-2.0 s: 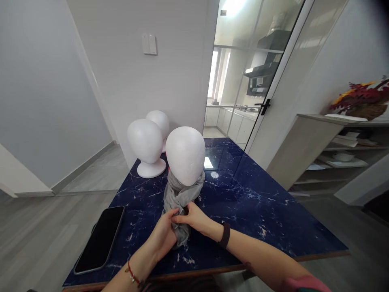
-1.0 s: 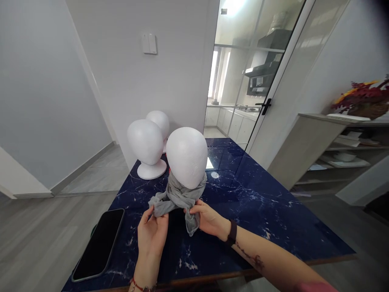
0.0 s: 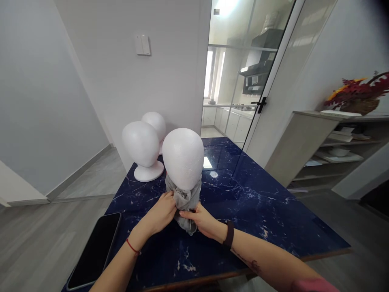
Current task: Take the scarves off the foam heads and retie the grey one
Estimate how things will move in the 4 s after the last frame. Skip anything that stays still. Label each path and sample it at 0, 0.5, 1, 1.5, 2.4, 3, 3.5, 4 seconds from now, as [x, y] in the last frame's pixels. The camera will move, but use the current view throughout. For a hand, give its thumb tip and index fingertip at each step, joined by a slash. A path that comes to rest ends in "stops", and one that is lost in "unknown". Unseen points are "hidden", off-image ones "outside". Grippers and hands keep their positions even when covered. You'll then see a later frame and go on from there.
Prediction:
grey scarf: [185, 203] [185, 203] [181, 206] [179, 199] [188, 211] [191, 217] stops
left hand: [178, 206]/[177, 207] [179, 200]/[175, 206] [172, 217]/[173, 199] [140, 196]/[143, 194] [203, 247]/[209, 249] [166, 205]/[162, 199] [178, 198]/[172, 195] [185, 201]/[175, 196]
right hand: [180, 212]/[178, 206] [179, 214]/[177, 205] [179, 210]/[178, 211] [185, 209]/[186, 205] [183, 212]/[181, 199] [208, 194]/[204, 190] [195, 191]/[193, 180] [194, 194]/[194, 182]

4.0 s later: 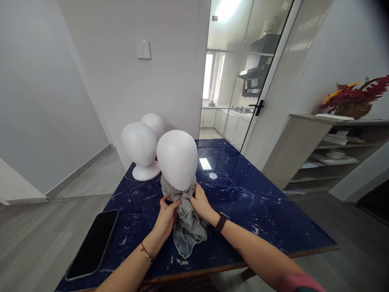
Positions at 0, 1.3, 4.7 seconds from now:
grey scarf: [186, 214] [185, 215] [219, 149]
white foam head: [177, 159] [176, 158] [221, 124]
left hand: [180, 199]/[171, 194] [163, 184]/[162, 188] [198, 183]/[199, 175]
right hand: [189, 193]/[189, 182] [195, 180]/[194, 182] unknown

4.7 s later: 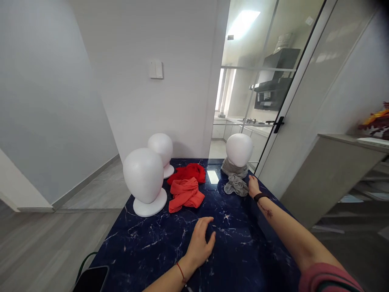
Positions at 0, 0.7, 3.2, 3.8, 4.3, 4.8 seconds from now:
white foam head: [144, 178] [142, 177] [190, 201] stops
coral red scarf: [185, 195] [181, 196] [260, 283] [249, 274] outside outside
left hand: [213, 234]/[214, 220] [158, 200]/[131, 200] outside [157, 267]/[160, 261] unknown

